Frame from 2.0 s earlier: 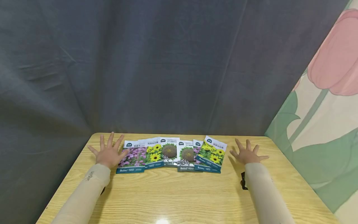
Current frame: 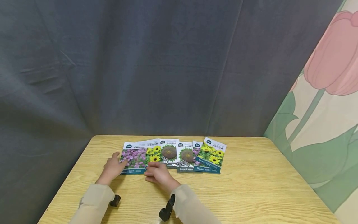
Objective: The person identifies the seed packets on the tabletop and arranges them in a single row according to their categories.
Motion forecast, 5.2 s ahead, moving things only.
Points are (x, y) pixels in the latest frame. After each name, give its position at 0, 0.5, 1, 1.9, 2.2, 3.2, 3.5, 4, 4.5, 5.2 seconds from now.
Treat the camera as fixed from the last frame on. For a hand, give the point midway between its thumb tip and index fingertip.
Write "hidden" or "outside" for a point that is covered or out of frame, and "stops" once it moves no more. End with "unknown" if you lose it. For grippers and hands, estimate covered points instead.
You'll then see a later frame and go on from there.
purple flower seed packet: (134, 158) (134, 160) (133, 165) (127, 182) (125, 186) (117, 191) stops
left hand: (126, 156) (123, 160) (124, 167) (119, 169) (118, 170) (111, 175) (108, 178) (107, 181) stops
right hand: (152, 166) (150, 169) (149, 172) (144, 190) (141, 195) (133, 196) stops

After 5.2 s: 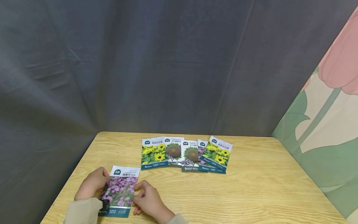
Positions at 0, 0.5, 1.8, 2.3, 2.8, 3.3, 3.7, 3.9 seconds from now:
left hand: (112, 178) (120, 170) (187, 162) (201, 162) (205, 163) (204, 159) (203, 156) (202, 156)
right hand: (136, 195) (146, 188) (217, 161) (230, 165) (230, 166) (229, 166) (225, 167) (222, 167)

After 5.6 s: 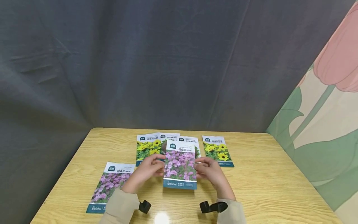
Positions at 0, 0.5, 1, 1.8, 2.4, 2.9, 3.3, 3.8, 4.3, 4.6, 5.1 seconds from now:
purple flower seed packet: (181, 164) (168, 170) (160, 174) (148, 183) (144, 188) (143, 190) stops
left hand: (169, 160) (159, 160) (151, 162) (140, 171) (135, 180) (132, 183) (132, 183) (132, 184) (132, 187) (133, 186) (135, 165)
right hand: (198, 164) (186, 170) (178, 173) (166, 180) (163, 184) (161, 185) (161, 185) (162, 185) (162, 185) (162, 185) (163, 182)

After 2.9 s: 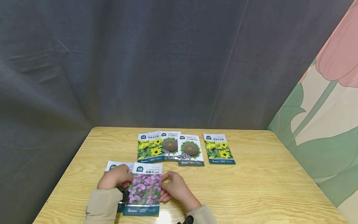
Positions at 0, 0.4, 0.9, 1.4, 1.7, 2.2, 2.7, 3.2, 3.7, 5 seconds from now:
left hand: (134, 182) (134, 182) (134, 183) (134, 186) (135, 185) (137, 164) (144, 154) stops
right hand: (163, 184) (163, 183) (164, 183) (164, 184) (164, 184) (165, 181) (170, 165) (170, 155) (167, 154) (174, 157)

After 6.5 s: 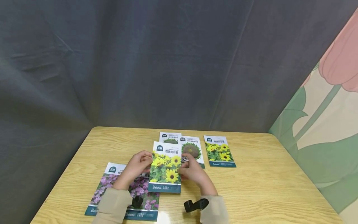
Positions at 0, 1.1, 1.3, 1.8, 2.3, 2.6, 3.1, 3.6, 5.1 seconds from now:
yellow flower seed packet: (166, 167) (172, 190) (172, 192) (172, 192) (172, 193) (172, 193) (172, 194) (172, 194) (169, 189)
left hand: (157, 158) (164, 180) (163, 182) (163, 183) (162, 185) (163, 185) (163, 185) (166, 179) (207, 163)
right hand: (184, 162) (188, 168) (188, 170) (187, 172) (188, 171) (188, 170) (188, 170) (193, 166) (231, 158)

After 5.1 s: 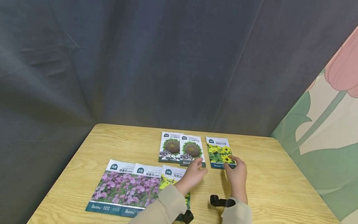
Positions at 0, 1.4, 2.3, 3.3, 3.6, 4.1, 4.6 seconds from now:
yellow flower seed packet: (220, 152) (218, 157) (216, 164) (206, 179) (205, 185) (204, 189) (204, 194)
left hand: (209, 164) (216, 165) (212, 170) (197, 191) (194, 196) (192, 201) (193, 206)
right hand: (232, 160) (240, 166) (232, 166) (224, 167) (223, 166) (221, 171) (219, 173)

